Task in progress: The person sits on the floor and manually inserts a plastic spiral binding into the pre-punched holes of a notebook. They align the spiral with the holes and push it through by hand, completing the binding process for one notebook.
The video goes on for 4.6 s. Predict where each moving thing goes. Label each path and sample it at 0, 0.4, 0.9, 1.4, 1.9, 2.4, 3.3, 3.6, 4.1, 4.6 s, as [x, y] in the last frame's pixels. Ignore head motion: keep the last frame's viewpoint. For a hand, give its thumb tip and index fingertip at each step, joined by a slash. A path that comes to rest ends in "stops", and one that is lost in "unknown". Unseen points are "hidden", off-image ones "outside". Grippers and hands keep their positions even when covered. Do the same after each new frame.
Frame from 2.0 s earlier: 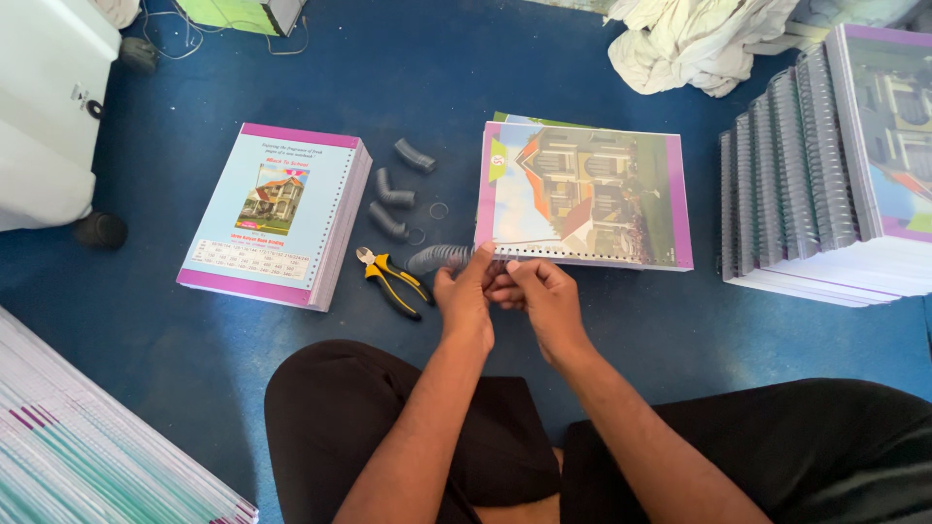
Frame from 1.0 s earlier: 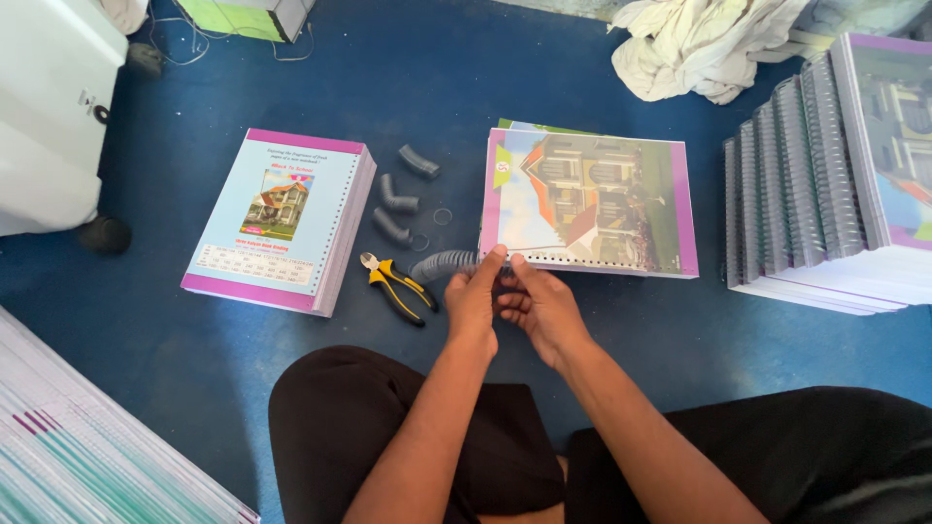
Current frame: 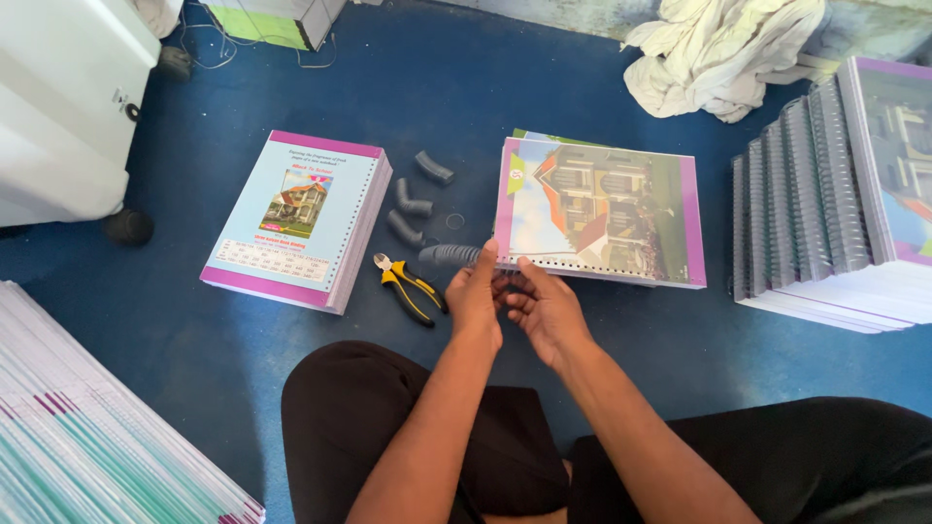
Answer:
left hand: [490, 245]/[491, 262] [497, 259]/[494, 260] [502, 242]/[494, 260] [505, 264]/[498, 258] [499, 252]/[493, 266] [484, 260]/[486, 262] [484, 253]/[479, 254] [493, 264]/[482, 262] [483, 247]/[491, 261] [505, 256]/[502, 261]
right hand: [526, 261]/[515, 268] [535, 254]/[521, 269] [533, 255]/[525, 264] [536, 250]/[522, 276] [513, 285]/[516, 264] [525, 272]/[525, 268] [521, 271]/[524, 259] [528, 260]/[521, 270] [528, 268]/[529, 278] [534, 268]/[533, 276]

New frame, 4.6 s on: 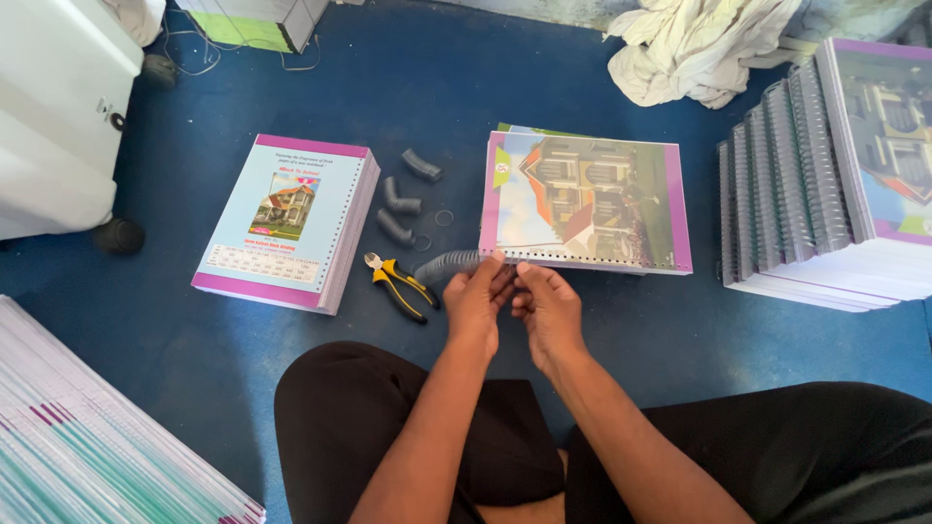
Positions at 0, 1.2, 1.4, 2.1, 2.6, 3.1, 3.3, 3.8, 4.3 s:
left hand: [496, 256]/[493, 262] [494, 245]/[487, 262] [492, 249]/[491, 256] [497, 244]/[494, 261] [488, 254]/[482, 243] [486, 244]/[489, 256] [488, 244]/[496, 252] [478, 264]/[468, 262] [476, 260]/[474, 258]
right hand: [525, 267]/[524, 275] [526, 268]/[527, 271] [528, 267]/[526, 271] [527, 267]/[524, 272] [528, 270]/[526, 281] [531, 257]/[517, 263] stops

